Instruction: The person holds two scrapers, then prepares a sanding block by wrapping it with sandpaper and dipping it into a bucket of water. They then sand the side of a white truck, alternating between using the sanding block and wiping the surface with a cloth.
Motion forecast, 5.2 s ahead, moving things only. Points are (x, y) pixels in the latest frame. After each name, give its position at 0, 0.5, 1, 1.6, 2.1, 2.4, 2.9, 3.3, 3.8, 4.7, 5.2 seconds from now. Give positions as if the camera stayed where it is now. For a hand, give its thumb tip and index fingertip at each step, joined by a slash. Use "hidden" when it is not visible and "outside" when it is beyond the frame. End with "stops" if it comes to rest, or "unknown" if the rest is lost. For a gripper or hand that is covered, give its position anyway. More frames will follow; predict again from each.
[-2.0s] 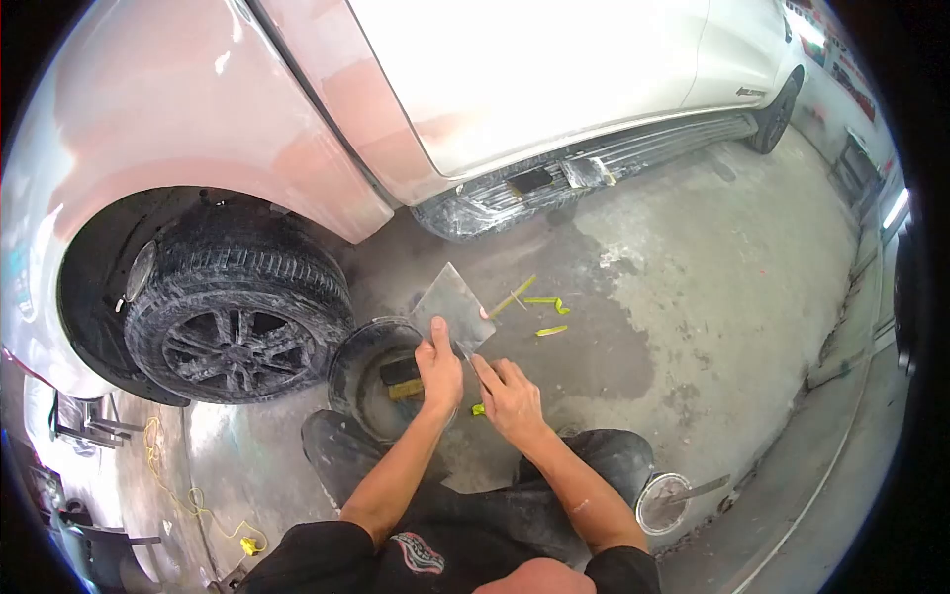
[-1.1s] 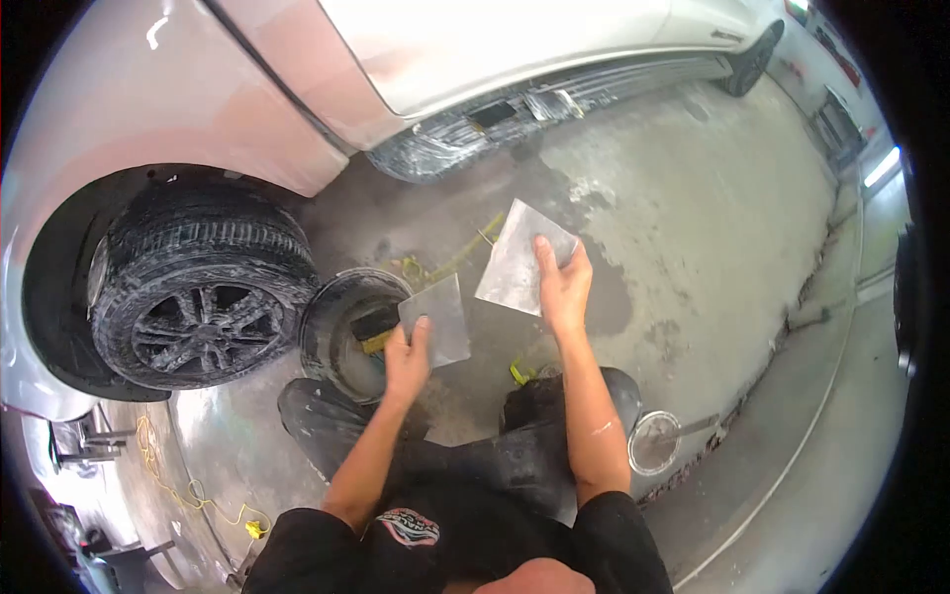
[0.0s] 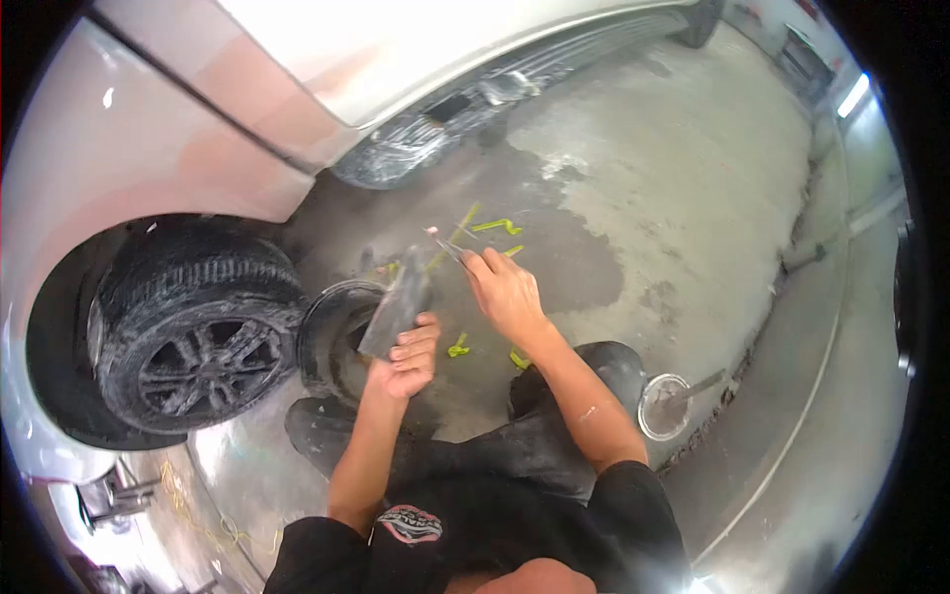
square metal scraper: (395, 309) (402, 306) (484, 306) (406, 265) (414, 291) (480, 273) hidden hidden hidden hidden hidden
square metal scraper: (451, 249) (639, 344) (549, 246) (482, 344) (487, 314) (568, 253) (614, 305) (598, 442) hidden hidden hidden
black rubber sanding block: (367, 334) (367, 334) (367, 334) (367, 334) (367, 334) (367, 334) (367, 334) (367, 334) (367, 334) (364, 312) (375, 341)
left hand: (410, 320)/(415, 320) (412, 321)/(422, 317) (481, 301)/(492, 313) (400, 284)/(395, 279) (391, 281)/(411, 283) (461, 254)/(483, 264) (472, 288)/(460, 264) (376, 342)/(383, 335) (387, 373)/(377, 358) (388, 342)/(369, 309) (394, 360)/(380, 330)
right hand: (468, 278)/(463, 260) (654, 334)/(653, 334) (562, 264)/(561, 250) (494, 320)/(501, 326) (496, 342)/(494, 322) (585, 254)/(580, 243) (623, 308)/(631, 300) (597, 438)/(607, 436) (623, 395)/(630, 391) (384, 281)/(379, 247) (398, 284)/(392, 242)

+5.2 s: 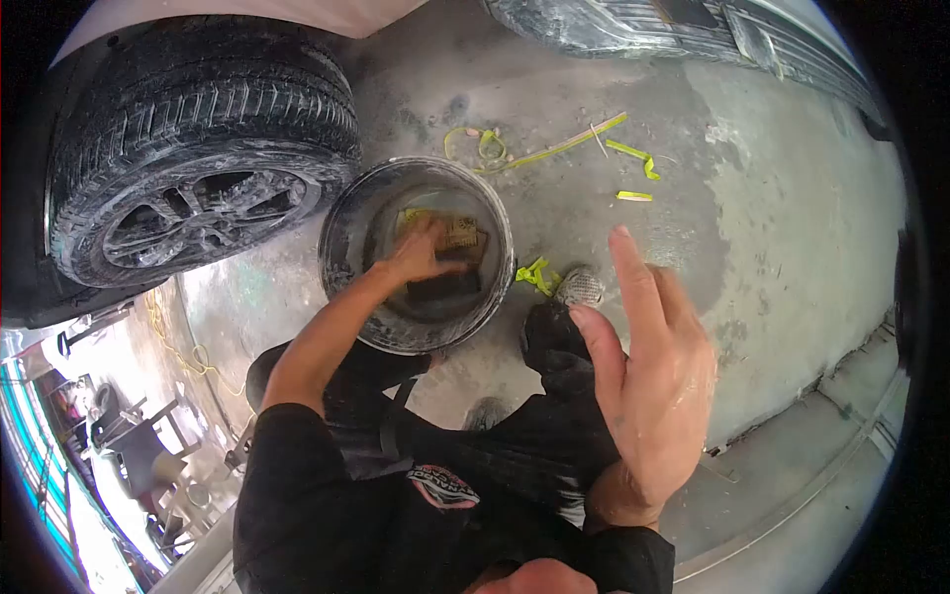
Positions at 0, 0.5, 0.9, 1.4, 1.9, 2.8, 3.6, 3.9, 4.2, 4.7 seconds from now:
wooden sanding block: (469, 249) (469, 249) (469, 249) (462, 225) (461, 237) (449, 235) (346, 364) (380, 335) (443, 315) (508, 312)
black sandpaper sheet with yellow backing: hidden hidden hidden hidden hidden hidden (318, 230) (382, 257) (418, 220) (462, 210)
small yellow sandpaper piece: (442, 230) (452, 229) (441, 219) (434, 287) (434, 287) (434, 287) (374, 296) (330, 303) (340, 271) (325, 258)
left hand: (452, 271)/(447, 222) (454, 254)/(449, 204) (438, 244)/(432, 206) (454, 243)/(445, 204) (469, 239)/(440, 222) (456, 243)/(449, 225) (338, 265)/(330, 232) (352, 283)/(380, 246) (312, 241)/(340, 239) (297, 250)/(306, 240)
right hand: (588, 314)/(621, 233) (595, 330)/(627, 251) (596, 343)/(638, 252) (599, 332)/(627, 249) (590, 348)/(619, 252) (576, 353)/(608, 264) (345, 317)/(370, 224) (369, 270)/(406, 199) (443, 211)/(444, 187) (536, 190)/(515, 165)

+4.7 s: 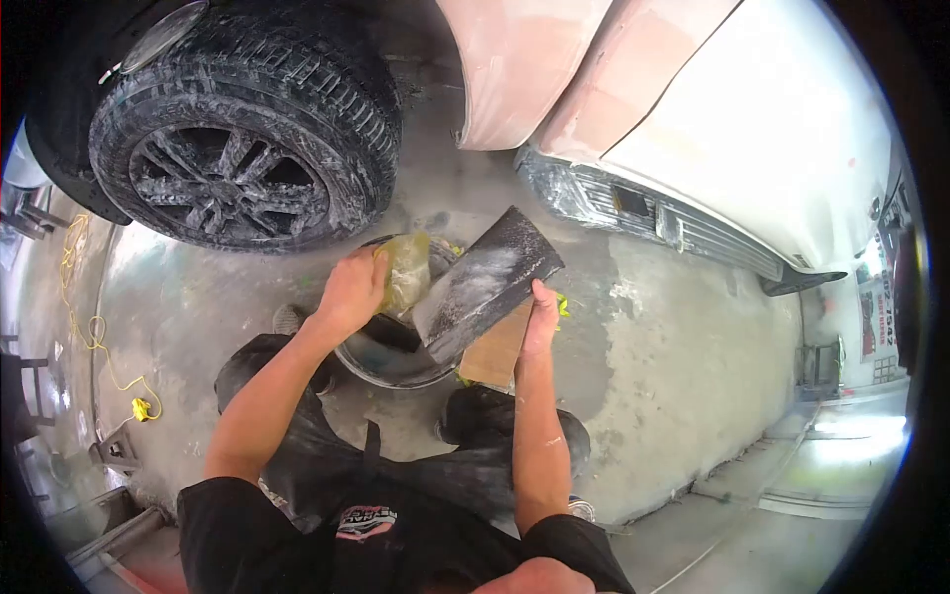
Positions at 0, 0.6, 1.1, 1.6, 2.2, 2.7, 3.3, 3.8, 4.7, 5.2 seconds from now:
wooden sanding block: (497, 350) (509, 348) (485, 355) (466, 296) (475, 300) (480, 301) (464, 301) (411, 286) (458, 257) (457, 231)
black sandpaper sheet with yellow backing: (484, 282) (499, 278) (478, 276) (452, 293) (465, 297) (471, 299) (451, 297) (394, 271) (446, 238) (444, 214)
small yellow sandpaper piece: (404, 272) (395, 231) hidden hidden hidden hidden hidden hidden hidden hidden
white truck door: (750, 134) (750, 134) (750, 134) (750, 134) (750, 134) (750, 134) (750, 134) (750, 134) (798, 98) (786, 87)
left hand: (381, 257)/(377, 255) (373, 237)/(370, 220) (482, 319)/(446, 233) (439, 275)/(464, 271) (473, 292)/(473, 253) (474, 297)/(476, 252) (466, 273)/(455, 231) (379, 205)/(411, 212) (450, 198)/(469, 212) (452, 177)/(469, 199)
right hand: (536, 282)/(523, 267) (552, 282)/(536, 264) (522, 272)/(491, 251) (482, 257)/(514, 239) (493, 265)/(505, 247) (515, 270)/(514, 249) (494, 271)/(496, 248) (627, 270)/(626, 262) unknown

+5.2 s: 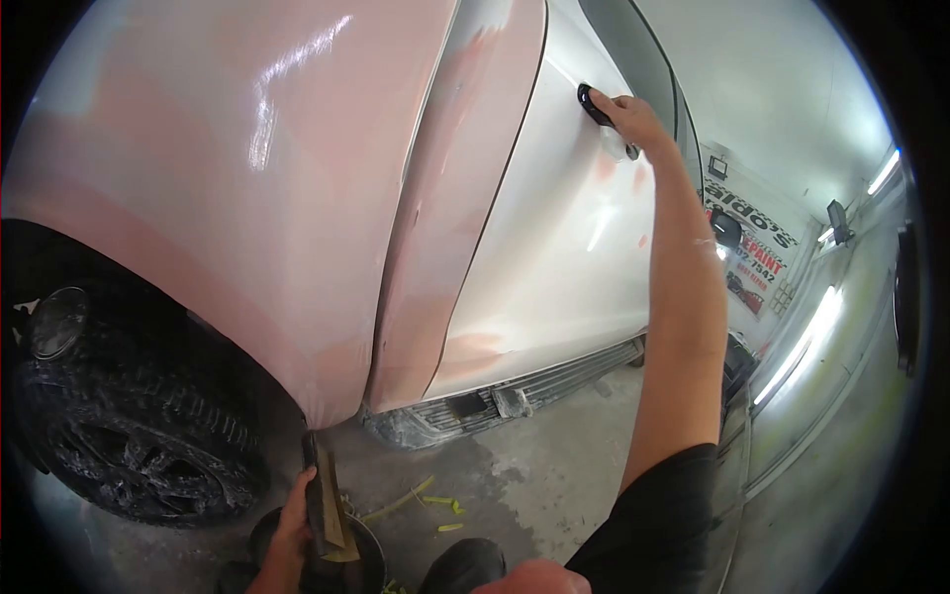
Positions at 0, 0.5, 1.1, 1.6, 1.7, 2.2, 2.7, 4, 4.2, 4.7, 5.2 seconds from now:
wooden sanding block: (331, 505) (335, 502) (346, 520) (357, 529) (354, 529) (348, 530) (343, 553) outside (523, 537) hidden hidden
black sandpaper sheet with yellow backing: (316, 496) (321, 497) (331, 510) (341, 518) (339, 519) (332, 521) (331, 543) outside (519, 539) hidden hidden
white truck door: (557, 238) (558, 245) (679, 322) (676, 345) (661, 357) (694, 379) (723, 392) (686, 412) stops
left hand: (311, 468)/(330, 478) (317, 470)/(337, 476) (328, 480)/(346, 489) (344, 489)/(358, 498) (342, 491)/(358, 497) (334, 493)/(352, 491) (333, 515)/(342, 515) (406, 588)/(389, 562) outside/(389, 589) outside outside
right hand: (588, 90)/(603, 118) (594, 99)/(611, 122) (784, 198)/(765, 195) (738, 375)/(748, 354) (731, 369)/(739, 345) (787, 426)/(784, 426) (807, 439)/(802, 438) outside/(431, 568) (536, 533)/(527, 510) outside outside

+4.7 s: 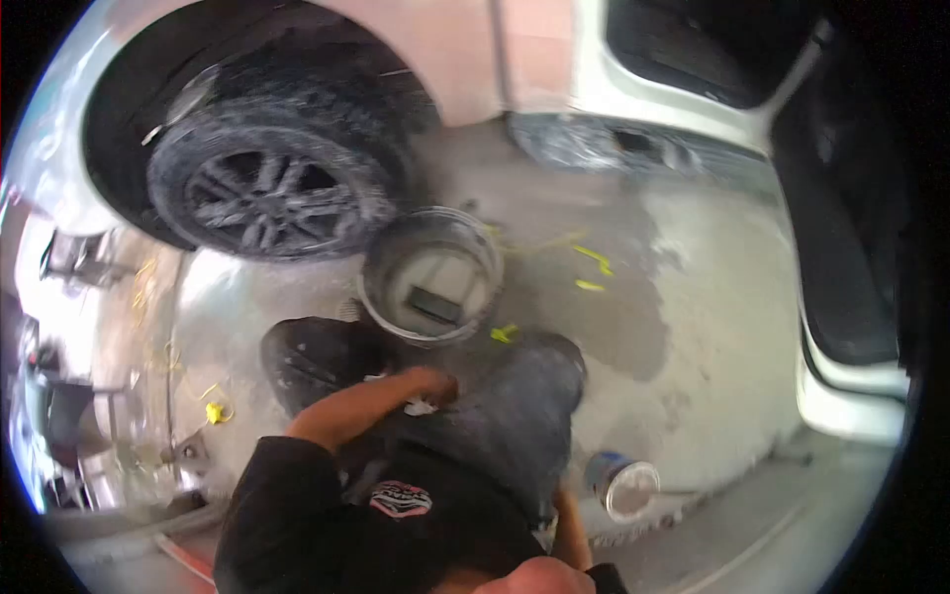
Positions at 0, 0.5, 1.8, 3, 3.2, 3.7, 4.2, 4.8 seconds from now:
wooden sanding block: hidden hidden hidden (729, 296) (610, 192) (574, 212) (572, 205) (566, 196)
black sandpaper sheet with yellow backing: hidden hidden hidden (725, 295) (607, 191) (571, 211) (570, 204) (564, 194)
left hand: (441, 404)/(444, 403) (458, 406)/(451, 414) (446, 393)/(436, 409) (426, 298)/(434, 300) (410, 309)/(412, 310) (436, 347)/(434, 346) (430, 346)/(435, 343) (437, 276)/(443, 286)
right hand: (529, 476)/(530, 475) (543, 420)/(542, 424) (506, 458)/(506, 466) (760, 274)/(748, 260) (650, 154)/(637, 156) (606, 192)/(588, 193) (616, 188)/(585, 185) (597, 176)/(591, 169)

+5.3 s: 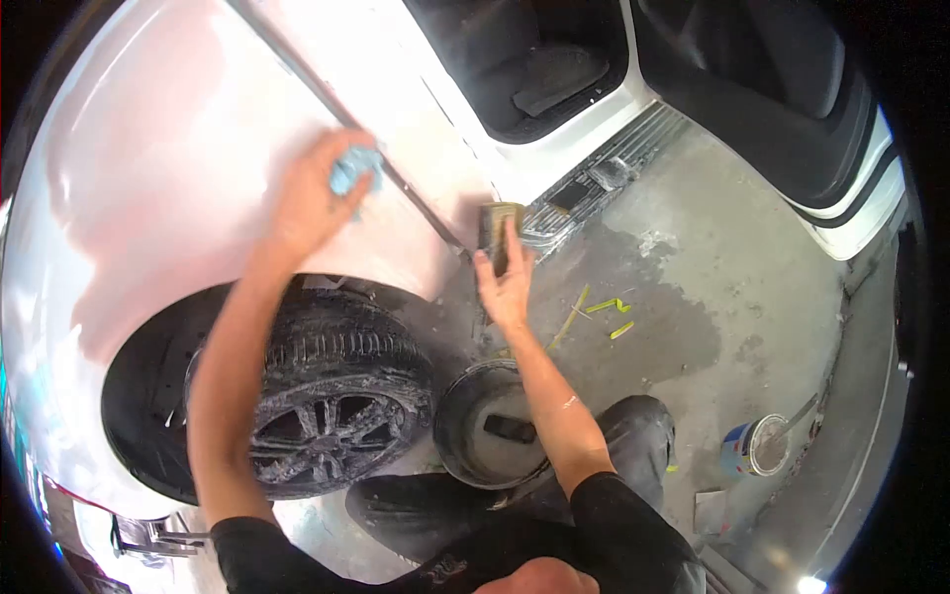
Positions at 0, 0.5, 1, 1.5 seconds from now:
wooden sanding block: (500, 238) (470, 218) (473, 218) (481, 188)
black sandpaper sheet with yellow backing: (499, 230) (468, 214) (471, 216) (480, 184)
blue cloth: (355, 169) (367, 80) (365, 99) (373, 75)
left hand: (365, 173)/(370, 141) (371, 107)/(387, 70) (380, 94)/(392, 72) (381, 89)/(400, 68)
right hand: (479, 257)/(512, 221) (453, 247)/(474, 215) (461, 244)/(472, 213) (461, 224)/(476, 190)

